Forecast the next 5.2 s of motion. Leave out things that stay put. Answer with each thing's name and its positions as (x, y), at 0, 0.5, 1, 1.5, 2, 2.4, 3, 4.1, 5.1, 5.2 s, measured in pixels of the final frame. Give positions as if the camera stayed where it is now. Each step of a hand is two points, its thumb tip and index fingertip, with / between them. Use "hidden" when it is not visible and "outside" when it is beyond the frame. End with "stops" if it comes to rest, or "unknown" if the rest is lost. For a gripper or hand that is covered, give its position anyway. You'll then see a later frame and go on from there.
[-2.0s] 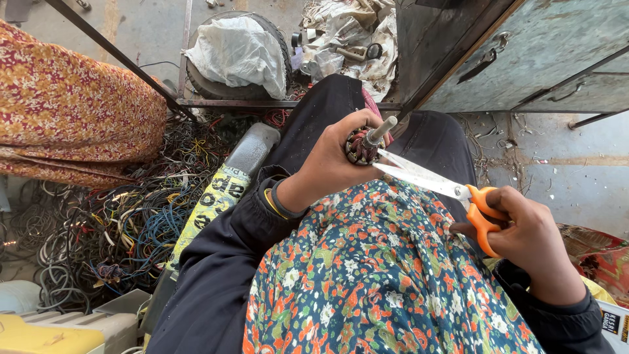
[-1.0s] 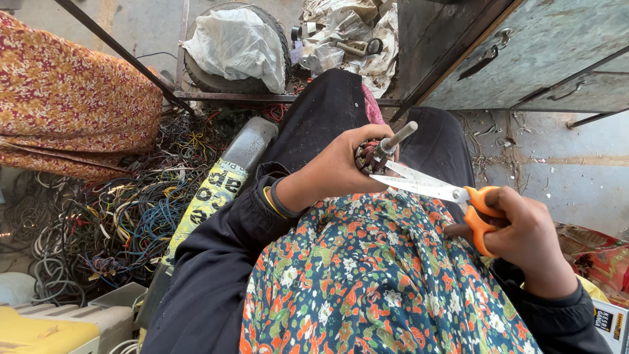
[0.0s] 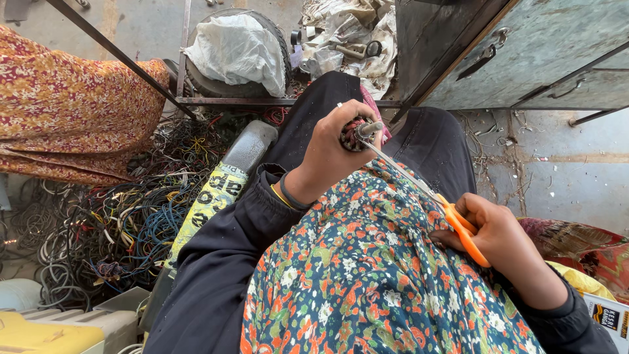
motor armature with copper windings: (359, 133) (358, 124) (373, 151) (372, 141) (365, 132) (366, 139) (359, 141) (354, 143) (375, 162) (365, 154)
orange-handled scissors: (434, 197) (429, 193) (444, 191) (436, 190) (423, 201) (434, 198) (445, 213) (446, 207) (437, 207) (443, 207)
left hand: (380, 137)/(373, 120) (379, 127)/(372, 112) (391, 184)/(393, 158) (394, 148)/(388, 131) (384, 134)/(376, 121) (395, 149)/(384, 131) (390, 174)/(381, 145) (381, 176)/(378, 137) (388, 201)/(395, 163) (389, 191)/(389, 156)
right hand: (437, 236)/(458, 225) (426, 229)/(447, 217) (442, 221)/(471, 194) (441, 230)/(466, 212) (423, 235)/(433, 225) (446, 250)/(461, 227) (458, 261)/(480, 230) (452, 251)/(476, 221) (444, 252)/(465, 220) (447, 251)/(470, 219)

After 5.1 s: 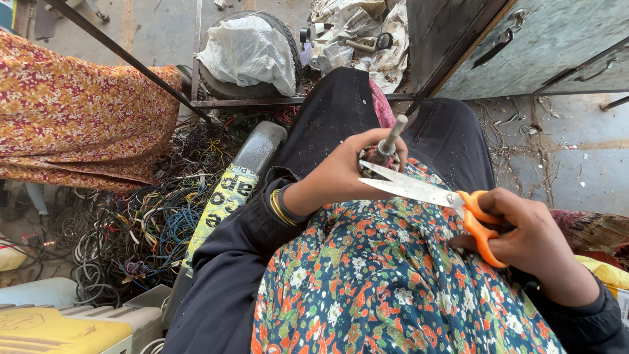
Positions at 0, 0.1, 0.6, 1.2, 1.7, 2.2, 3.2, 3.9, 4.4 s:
motor armature with copper windings: (381, 155) (370, 148) (374, 121) (368, 139) (367, 142) (389, 137) (396, 137) (393, 147) (392, 153)
orange-handled scissors: (451, 199) (457, 199) (481, 161) (474, 170) (476, 182) (501, 194) (471, 222) (474, 234) (476, 232)
left hand: (396, 194)/(402, 156) (396, 184)/(395, 148) (383, 136)/(396, 115) (343, 105)/(389, 134) (335, 102)/(392, 139) (383, 133)/(411, 128) (400, 159)/(419, 130) (392, 164)/(414, 140) (393, 167)/(412, 148)
right hand: (459, 245)/(481, 211) (462, 244)/(486, 210) (466, 205)/(493, 186) (481, 203)/(503, 182) (503, 211)/(509, 186) (514, 235)/(524, 221) (470, 281)/(480, 254) (481, 295)/(492, 263) (483, 291)/(496, 260)

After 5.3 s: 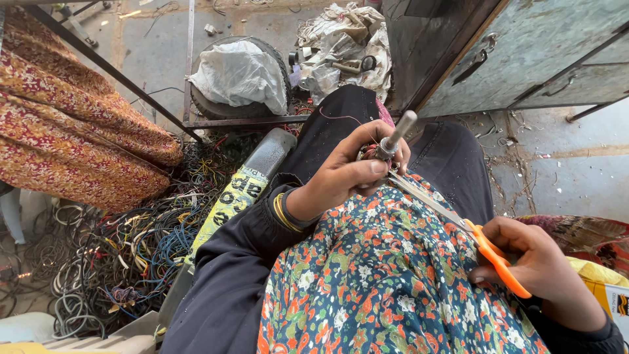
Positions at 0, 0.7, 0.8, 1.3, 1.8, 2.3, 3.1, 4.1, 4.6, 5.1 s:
motor armature with copper windings: (380, 155) (356, 148) (353, 148) (345, 148) (340, 157) (338, 161) (341, 153) (347, 155) (348, 159) (339, 152)
orange-handled scissors: (460, 222) (439, 201) (444, 199) (442, 199) (437, 192) (426, 193) (431, 188) (419, 193) (411, 190) (411, 190)
left hand: (380, 167)/(394, 152) (354, 142)/(371, 140) (349, 146)/(367, 136) (351, 170)/(360, 139) (349, 177)/(356, 147) (340, 176)/(350, 155) (367, 176)/(358, 140) (368, 184)/(362, 151) (371, 183)/(362, 154) (353, 167)/(350, 140)
right hand: (476, 277)/(480, 245) (450, 248)/(456, 223) (451, 245)/(460, 220) (456, 245)/(465, 218) (456, 235)/(461, 206) (451, 238)/(450, 210) (453, 231)/(454, 208) (454, 236)/(446, 215) (447, 235)/(426, 202) (434, 228)/(432, 215)

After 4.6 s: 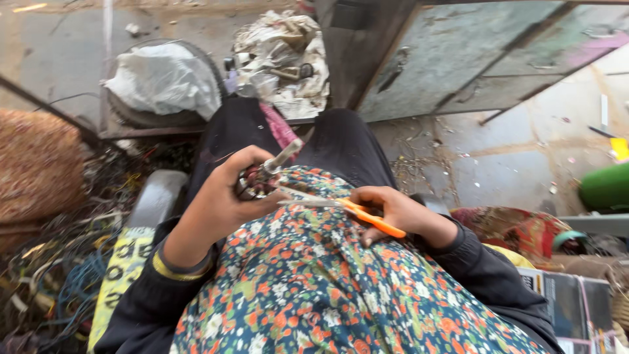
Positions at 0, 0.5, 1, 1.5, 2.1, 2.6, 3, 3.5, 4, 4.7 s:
motor armature with copper windings: (261, 178) (253, 170) (252, 167) (259, 154) (249, 157) (247, 149) (246, 158) (262, 170) (270, 163) (253, 143)
orange-handled scissors: (334, 203) (335, 202) (342, 197) (339, 183) (329, 188) (336, 182) (332, 186) (340, 188) (344, 187) (335, 180)
left hand: (286, 201)/(276, 172) (269, 186)/(263, 158) (274, 192)/(261, 129) (274, 192)/(279, 160) (271, 180)/(271, 158) (261, 166)/(255, 151) (265, 186)/(265, 165) (269, 205)/(292, 163) (287, 188)/(285, 167) (275, 163)/(269, 146)
right hand: (366, 246)/(349, 214) (356, 239)/(355, 226) (359, 234)/(361, 223) (371, 230)/(366, 216) (351, 225)/(356, 217) (352, 215)/(351, 208) (358, 224)/(347, 202) (359, 219)/(356, 195) (357, 215)/(364, 202) (347, 211)/(362, 201)

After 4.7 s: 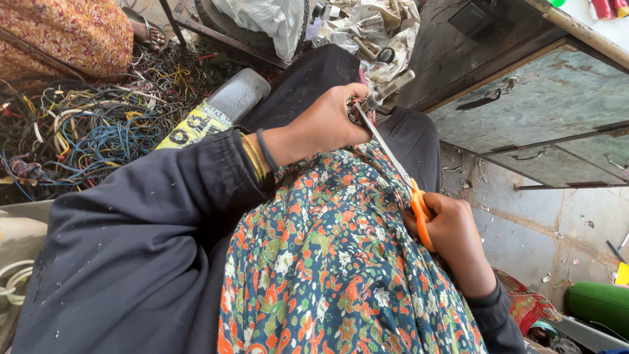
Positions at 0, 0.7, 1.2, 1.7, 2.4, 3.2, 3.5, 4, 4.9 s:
motor armature with copper windings: (366, 105) (373, 133) (372, 139) (367, 169) (374, 136) (372, 137) (369, 167) (369, 175) (370, 139)
orange-handled scissors: (407, 180) (404, 183) (402, 183) (405, 199) (408, 181) (407, 180) (406, 195) (406, 199) (403, 180)
left hand: (375, 136)/(379, 116) (373, 165)/(373, 148) (377, 166)/(377, 140) (353, 208)/(358, 198) (376, 168)/(375, 149) (373, 174)/(383, 152) (355, 205)/(359, 203) (351, 216)/(364, 209) (372, 170)/(381, 148)
right hand: (403, 214)/(422, 212) (407, 213)/(424, 210) (403, 211)/(417, 198) (413, 207)/(430, 213) (402, 204)/(433, 204) (403, 209)/(429, 205) (409, 210)/(426, 201) (408, 213)/(423, 195) (404, 204)/(428, 210)

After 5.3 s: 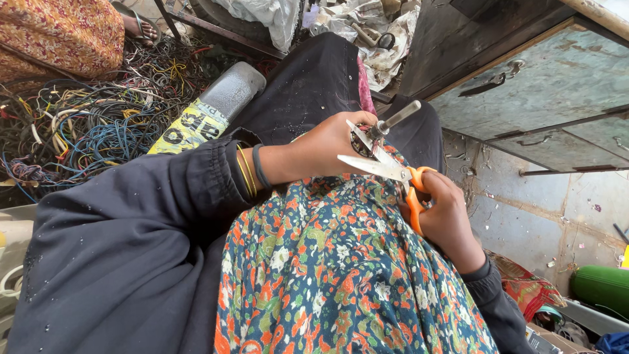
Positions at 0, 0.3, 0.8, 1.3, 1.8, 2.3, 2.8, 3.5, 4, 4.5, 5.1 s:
motor armature with copper windings: (371, 136) (368, 133) (372, 137) (359, 116) (363, 128) (365, 143) (369, 149) (374, 164) (362, 121) (369, 132) (367, 133)
orange-handled scissors: (402, 174) (402, 174) (405, 176) (433, 189) (426, 191) (428, 198) (432, 202) (421, 199) (412, 182) (416, 193) (423, 196)
left hand: (377, 170)/(380, 144) (379, 170)/(380, 140) (375, 172)/(380, 150) (366, 156)/(368, 139) (369, 171)/(377, 150) (365, 183)/(379, 164) (366, 193)/(378, 173) (369, 208)/(359, 197) (375, 156)/(377, 132) (369, 175)/(375, 158) (370, 180)/(378, 158)
right hand: (400, 199)/(421, 192) (407, 190)/(427, 197) (408, 202)/(425, 192) (420, 224)/(441, 200) (415, 227)/(446, 214) (422, 230)/(452, 217) (426, 233)/(454, 220) (421, 233)/(437, 214) (413, 221)/(427, 212) (420, 237)/(424, 217) (424, 235)/(432, 217)

